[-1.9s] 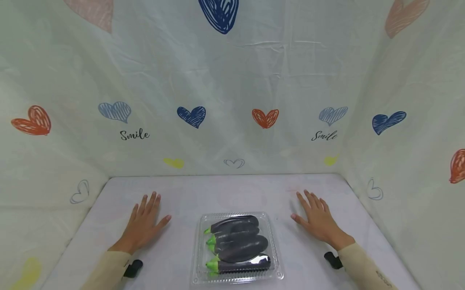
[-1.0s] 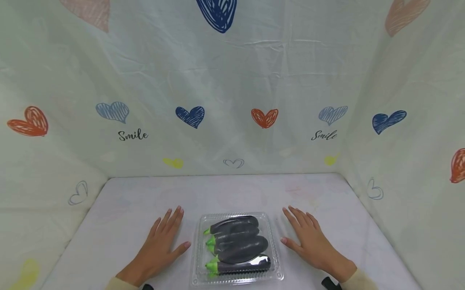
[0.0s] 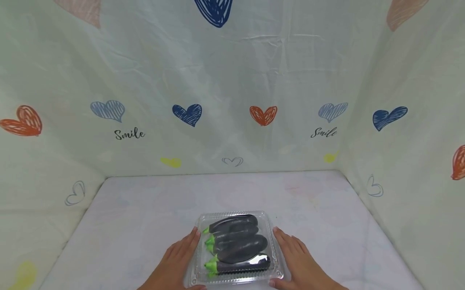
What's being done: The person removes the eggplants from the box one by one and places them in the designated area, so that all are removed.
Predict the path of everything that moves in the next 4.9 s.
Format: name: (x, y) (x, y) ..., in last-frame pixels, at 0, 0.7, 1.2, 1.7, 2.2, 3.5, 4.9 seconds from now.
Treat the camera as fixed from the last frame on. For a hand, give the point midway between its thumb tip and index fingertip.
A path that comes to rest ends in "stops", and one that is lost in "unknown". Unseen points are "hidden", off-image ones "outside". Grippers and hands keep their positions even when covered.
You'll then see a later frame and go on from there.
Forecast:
right hand: (268, 257) (264, 257) (263, 253) (262, 252) stops

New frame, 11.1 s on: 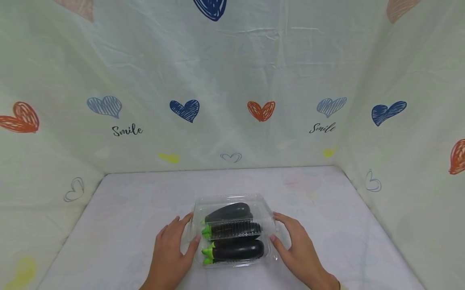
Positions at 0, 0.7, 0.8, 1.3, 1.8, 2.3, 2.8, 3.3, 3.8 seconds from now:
left hand: (192, 227) (190, 215) (190, 214) (191, 212) (190, 207) (189, 205) (191, 205) (194, 212) (193, 225)
right hand: (271, 228) (270, 214) (270, 212) (265, 208) (263, 205) (261, 204) (261, 205) (260, 209) (260, 213)

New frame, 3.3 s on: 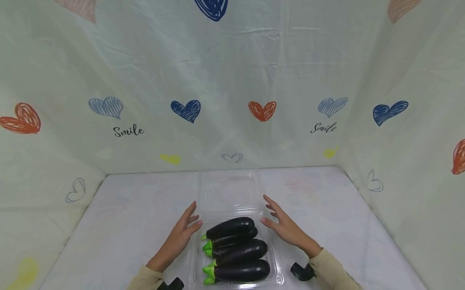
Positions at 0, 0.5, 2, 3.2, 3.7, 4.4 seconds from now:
dark purple eggplant with green stem: (230, 228) (230, 228) (228, 227) (234, 224) (259, 204) (286, 187)
left hand: (195, 212) (194, 225) (194, 244) stops
right hand: (262, 209) (261, 213) (242, 230) (246, 224) (271, 207) (300, 191)

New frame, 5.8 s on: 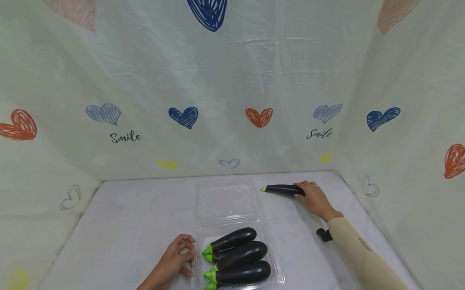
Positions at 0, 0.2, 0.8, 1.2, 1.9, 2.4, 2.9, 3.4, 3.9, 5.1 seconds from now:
dark purple eggplant with green stem: (239, 255) (239, 255) (239, 255) (239, 255) (239, 255) (239, 255) (239, 256) (239, 256) (240, 253) (273, 214)
right hand: (294, 192) (294, 193) (295, 194) (291, 195) (260, 225) (247, 245) (245, 251) (245, 254) (247, 249) (283, 215)

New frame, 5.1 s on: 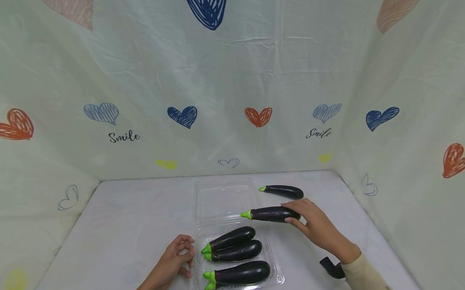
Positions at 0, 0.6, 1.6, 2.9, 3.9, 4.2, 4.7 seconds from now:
dark purple eggplant with green stem: (272, 214) (287, 207) (286, 205) (282, 200) stops
right hand: (283, 215) (298, 209) (296, 207) (294, 202) (263, 234) (251, 252) (243, 264)

